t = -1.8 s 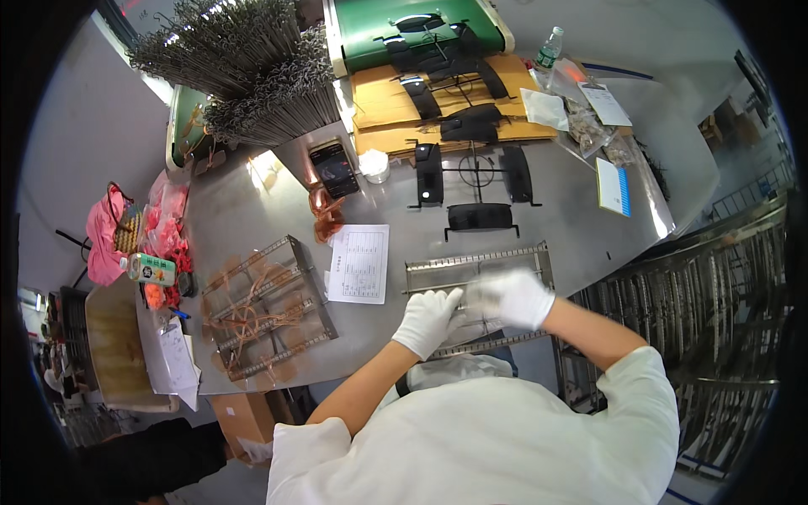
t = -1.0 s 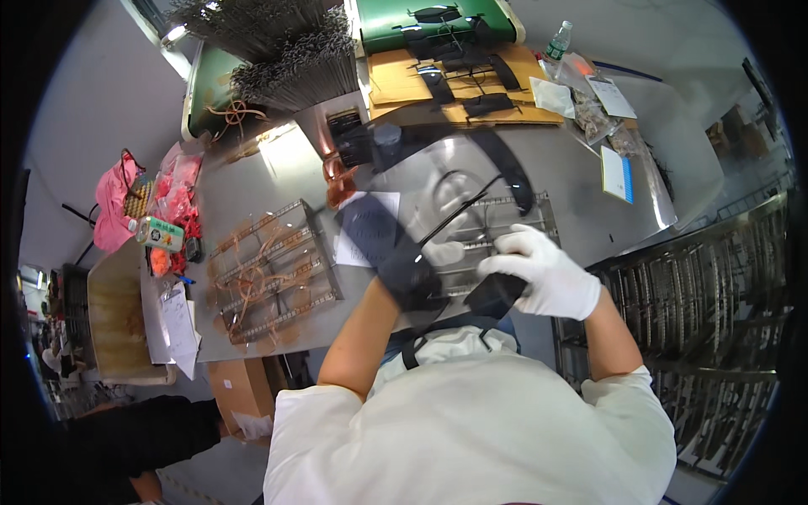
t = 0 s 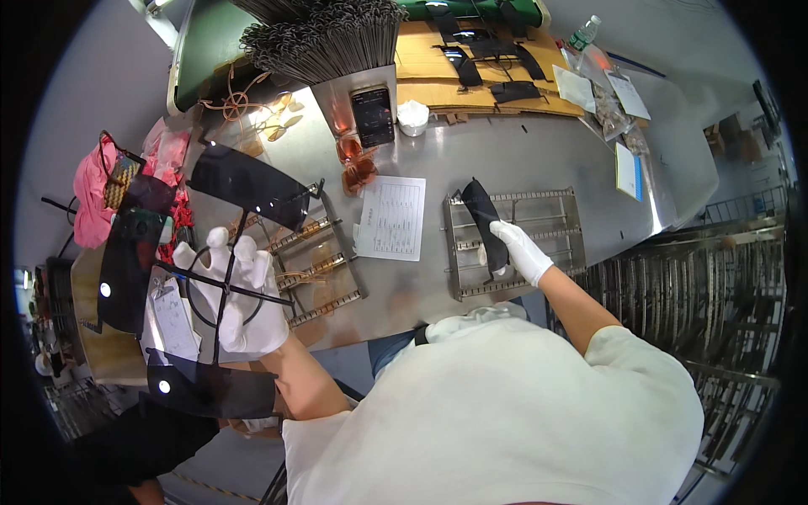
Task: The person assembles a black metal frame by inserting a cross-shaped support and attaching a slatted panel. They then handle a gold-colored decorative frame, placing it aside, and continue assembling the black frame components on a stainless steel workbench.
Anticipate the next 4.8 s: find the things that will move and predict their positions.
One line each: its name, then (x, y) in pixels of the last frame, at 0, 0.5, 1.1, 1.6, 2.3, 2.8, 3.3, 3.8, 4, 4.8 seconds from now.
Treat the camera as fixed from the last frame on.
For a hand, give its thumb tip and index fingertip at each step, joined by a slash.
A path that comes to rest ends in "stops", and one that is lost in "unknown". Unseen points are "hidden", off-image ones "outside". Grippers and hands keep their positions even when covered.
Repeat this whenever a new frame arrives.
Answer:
black cross-and-ring lens frame: (227, 287) (269, 308) (295, 310) (372, 332) (355, 284) (358, 289) (439, 332) (399, 318) (392, 315) (237, 245)
dark curved visor lens: (486, 225) (466, 224) (474, 245) stops
dark curved visor lens: (250, 186) (335, 226) (369, 287) (463, 305) (478, 239) stops
dark curved visor lens: (133, 252) (159, 275) (172, 284) (339, 210) (340, 172) (350, 188) (485, 239) (479, 230) (482, 234) (478, 242)
dark curved visor lens: (212, 385) (248, 415) (259, 427) (251, 373) (242, 311) (253, 322) (366, 253) (317, 241) (311, 248) (509, 226)
left hand: (242, 318)/(182, 242) (290, 345)/(218, 266) (326, 353)/(263, 271) (336, 322)/(422, 298) (323, 289)/(380, 225) (326, 292)/(389, 237) (425, 297)/(493, 293) (343, 282)/(438, 308) (351, 277)/(436, 298) (199, 230)/(246, 153)
right hand: (492, 222)/(478, 233) (459, 244)/(458, 222) (455, 249)/(473, 179) (469, 320)/(431, 257) (469, 250)/(472, 215) (463, 262)/(471, 223) (493, 286)/(471, 208) (473, 222)/(465, 249) (470, 230)/(463, 232) (513, 221)/(499, 253)

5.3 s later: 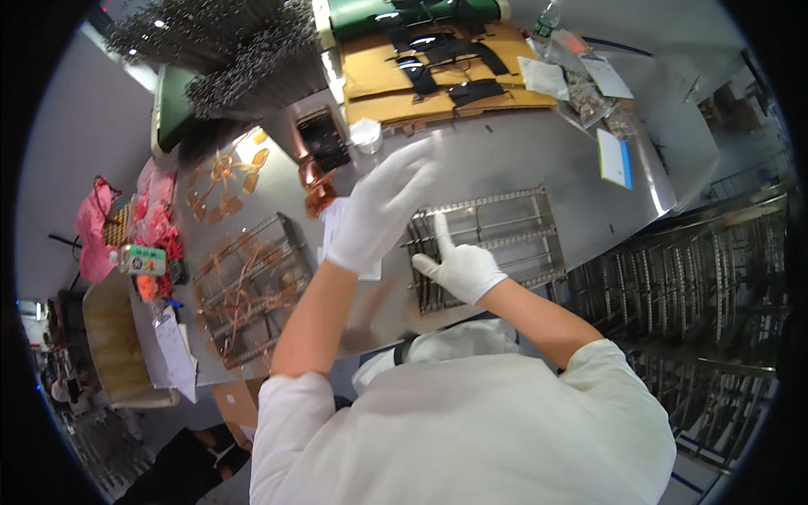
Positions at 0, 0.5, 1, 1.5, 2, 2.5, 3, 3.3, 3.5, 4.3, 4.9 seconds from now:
black cross-and-ring lens frame: (432, 28) (433, 28) (436, 39) (381, 194) (312, 221) (239, 287) (256, 274) (220, 296) (211, 392) (287, 273) (300, 278)
dark curved visor lens: hidden hidden (437, 66) (473, 274) (440, 217) (445, 219) (430, 224) (431, 238) stops
dark curved visor lens: hidden (470, 14) (480, 32) (441, 116) (325, 144) (259, 179) (272, 170) (282, 157) (386, 164) (450, 220) (445, 238)
dark curved visor lens: hidden hidden (424, 15) (320, 119) (199, 169) (128, 256) (141, 239) (234, 154) (274, 168) (232, 168) (259, 178)
dark curved visor lens: hidden (403, 31) (405, 53) (356, 263) (267, 323) (226, 402) (234, 392) (281, 315) (281, 312) (196, 317) (207, 313)
left hand: (427, 177)/(426, 143) (425, 285)/(403, 253) (415, 272)/(395, 239) (416, 202)/(388, 139) (312, 187)/(290, 148) (238, 308)/(195, 220) (201, 235)/(250, 219) (299, 198)/(322, 170) (377, 298)/(388, 209) (254, 288)/(295, 193) (262, 272)/(314, 216)
right hand: (418, 260)/(445, 217) (452, 55)/(440, 42) (461, 90)/(452, 64) (507, 256)/(458, 238) (448, 234)/(436, 180) (437, 229)/(435, 231) (423, 232)/(428, 225) (446, 230)/(451, 170) (442, 219)/(442, 144) (441, 230)/(438, 245) (426, 238)/(453, 186)

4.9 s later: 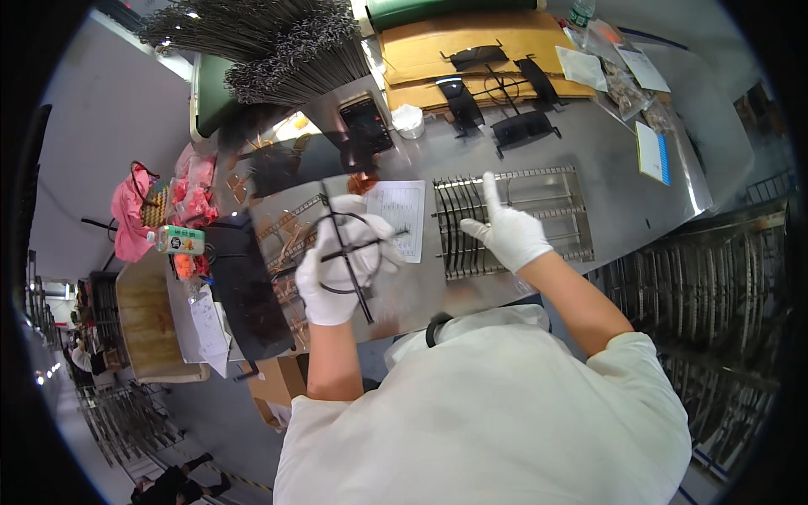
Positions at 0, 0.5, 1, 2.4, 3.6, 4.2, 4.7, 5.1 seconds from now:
black cross-and-ring lens frame: (345, 251) (338, 289) (387, 284) hidden hidden hidden hidden hidden
black cross-and-ring lens frame: (501, 88) (501, 88) (501, 88) hidden (497, 87) (517, 137) (442, 176) (341, 210)
dark curved visor lens: (303, 160) (517, 192) (506, 211) hidden hidden hidden hidden hidden
dark curved visor lens: (247, 288) (250, 236) (300, 239) (528, 212) hidden hidden hidden hidden
dark curved visor lens: (521, 129) (521, 129) (521, 129) hidden (516, 132) (551, 251) (517, 203) (508, 211)
dark curved visor lens: (538, 82) (538, 82) (538, 82) hidden (528, 76) (528, 96) (473, 105) (399, 123)
dark curved visor lens: (477, 57) (477, 57) (477, 57) hidden (464, 55) (413, 42) (289, 99) (221, 149)
dark curved visor lens: (461, 104) (461, 104) (461, 104) hidden (462, 102) (453, 192) (425, 284) (275, 322)
left hand: (304, 249)/(357, 198) (267, 278)/(380, 266) (349, 243)/(418, 253) (298, 66)/outside (475, 229)/(469, 204) (507, 202)/(484, 139) (497, 176)/(459, 88) (355, 250)/(301, 146)
right hand: (465, 223)/(492, 173) (523, 208)/(510, 188) (498, 216)/(500, 223) (528, 205)/(520, 232) (523, 145)/(506, 109) (569, 250)/(547, 212) (510, 212)/(496, 171) (505, 206)/(497, 204)

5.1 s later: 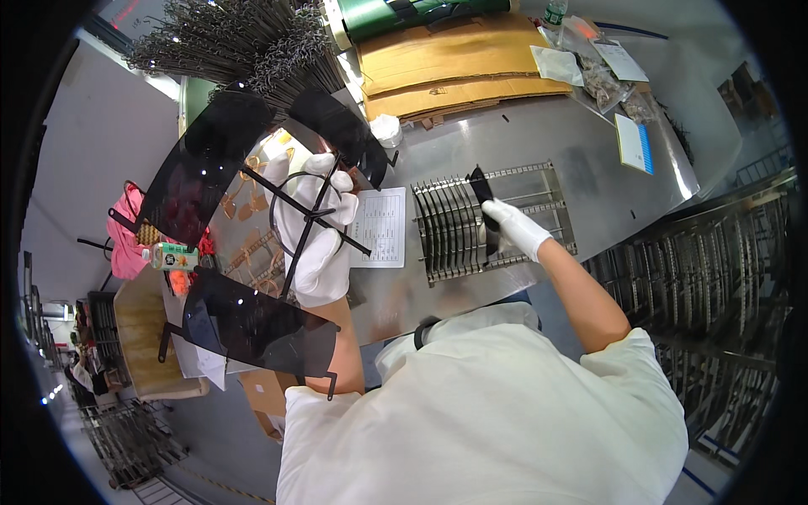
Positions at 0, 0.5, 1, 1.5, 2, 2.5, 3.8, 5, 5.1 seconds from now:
black cross-and-ring lens frame: (312, 217) (355, 211) (360, 224) (358, 249) (367, 240) (427, 276) (427, 317) hidden hidden
dark curved visor lens: (341, 133) (380, 139) (384, 170) (511, 185) (490, 204) hidden hidden hidden hidden
dark curved visor lens: (202, 167) (258, 138) (277, 152) (313, 128) (332, 127) (466, 179) hidden hidden hidden
dark curved visor lens: (259, 324) (278, 300) (300, 289) (254, 274) (256, 266) (338, 207) (437, 239) (472, 212) hidden
left hand: (325, 252)/(274, 160) (370, 230)/(335, 146) (378, 230)/(371, 161) (334, 232)/(389, 182) (332, 247)/(391, 179) (367, 225)/(470, 237) (471, 299)/(443, 321) (272, 306)/(276, 293) (248, 325)/(250, 314)
right hand: (482, 206)/(476, 205) (473, 216)/(487, 158) (471, 205)/(463, 133) (510, 207)/(505, 166) (482, 214)/(481, 223) (472, 229)/(469, 148) (476, 274)/(435, 200) (443, 201)/(437, 154) (392, 222)/(367, 191)

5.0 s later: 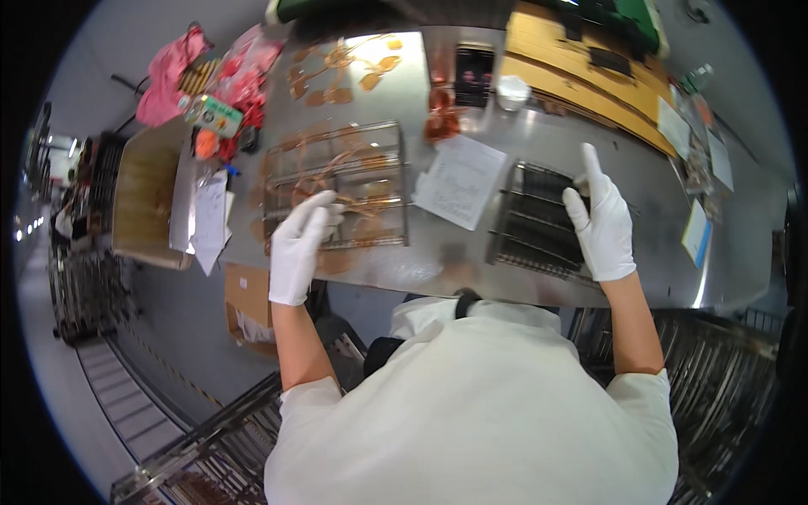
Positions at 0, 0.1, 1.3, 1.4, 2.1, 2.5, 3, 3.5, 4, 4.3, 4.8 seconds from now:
slotted metal rack: (336, 188) (336, 188) (341, 216) stops
amber radial lens frame: (318, 189) (318, 189) (346, 72) (341, 69) (322, 180) (324, 191) (268, 183) (229, 138) (228, 179) (255, 219) (185, 222)
amber radial lens frame: (341, 59) (341, 59) (344, 61) (342, 59) (320, 169) (319, 180) (265, 180) (226, 134) (226, 174) (255, 214) (180, 222)
stack of amber lenses: hidden hidden hidden hidden hidden hidden hidden (258, 239) (326, 151) (343, 169) (315, 265)
left hand: (324, 212)/(331, 198) (279, 221)/(284, 209) (332, 245)/(318, 238) (331, 244)/(319, 238) (302, 165)/(288, 120) (332, 215)/(299, 122) (276, 231)/(240, 132) (253, 132)/(227, 104) (234, 196)/(233, 150) (257, 239)/(274, 203) (149, 254)/(168, 175)
right hand: (561, 194)/(582, 151) (513, 189)/(508, 145) (358, 62)/(358, 58) (350, 65)/(350, 62) (351, 204)/(343, 174) (361, 214)/(344, 177) (317, 216)/(299, 179) (273, 261)/(248, 220) (351, 57)/(289, 129) (345, 243)/(325, 233) (309, 224)/(274, 247)

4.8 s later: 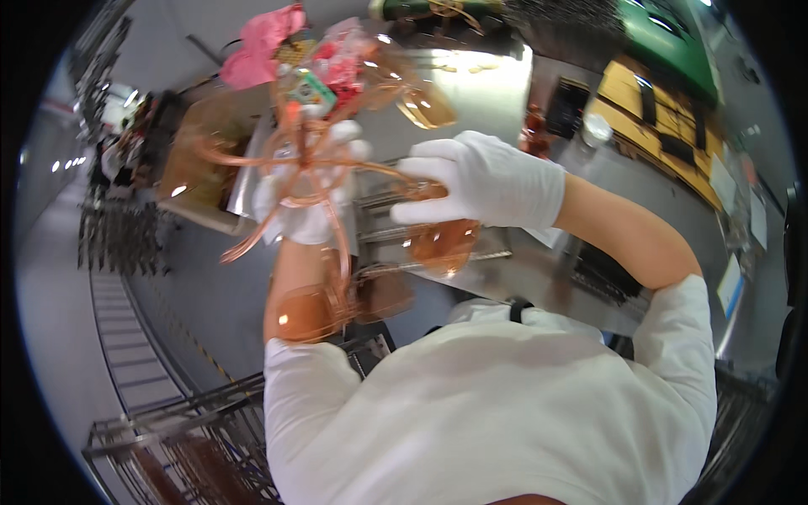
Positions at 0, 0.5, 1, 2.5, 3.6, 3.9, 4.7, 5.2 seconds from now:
slotted metal rack: (432, 221) (432, 221) (432, 221) (432, 221) (432, 221) (432, 221) (434, 206) (429, 204)
amber radial lens frame: (306, 164) (204, 255) (152, 129) hidden hidden hidden hidden hidden
amber radial lens frame: (308, 160) (205, 249) (154, 125) hidden hidden hidden hidden hidden
stack of amber lenses: (442, 237) (490, 208) (481, 197) (362, 198) (374, 196) stops
left hand: (260, 181)/(312, 110) (177, 247)/(180, 225) (307, 155)/(313, 143) (353, 225)/(358, 211) (342, 227)/(339, 213) (336, 218)/(334, 204) (327, 213)/(326, 202) (336, 171)/(339, 162)
right hand: (442, 200)/(408, 211) (502, 193)/(495, 183) (451, 212)/(451, 205) (361, 230)/(351, 200) (382, 227)/(368, 194) (381, 221)/(371, 194) (369, 231)/(364, 199) (385, 236)/(363, 187)

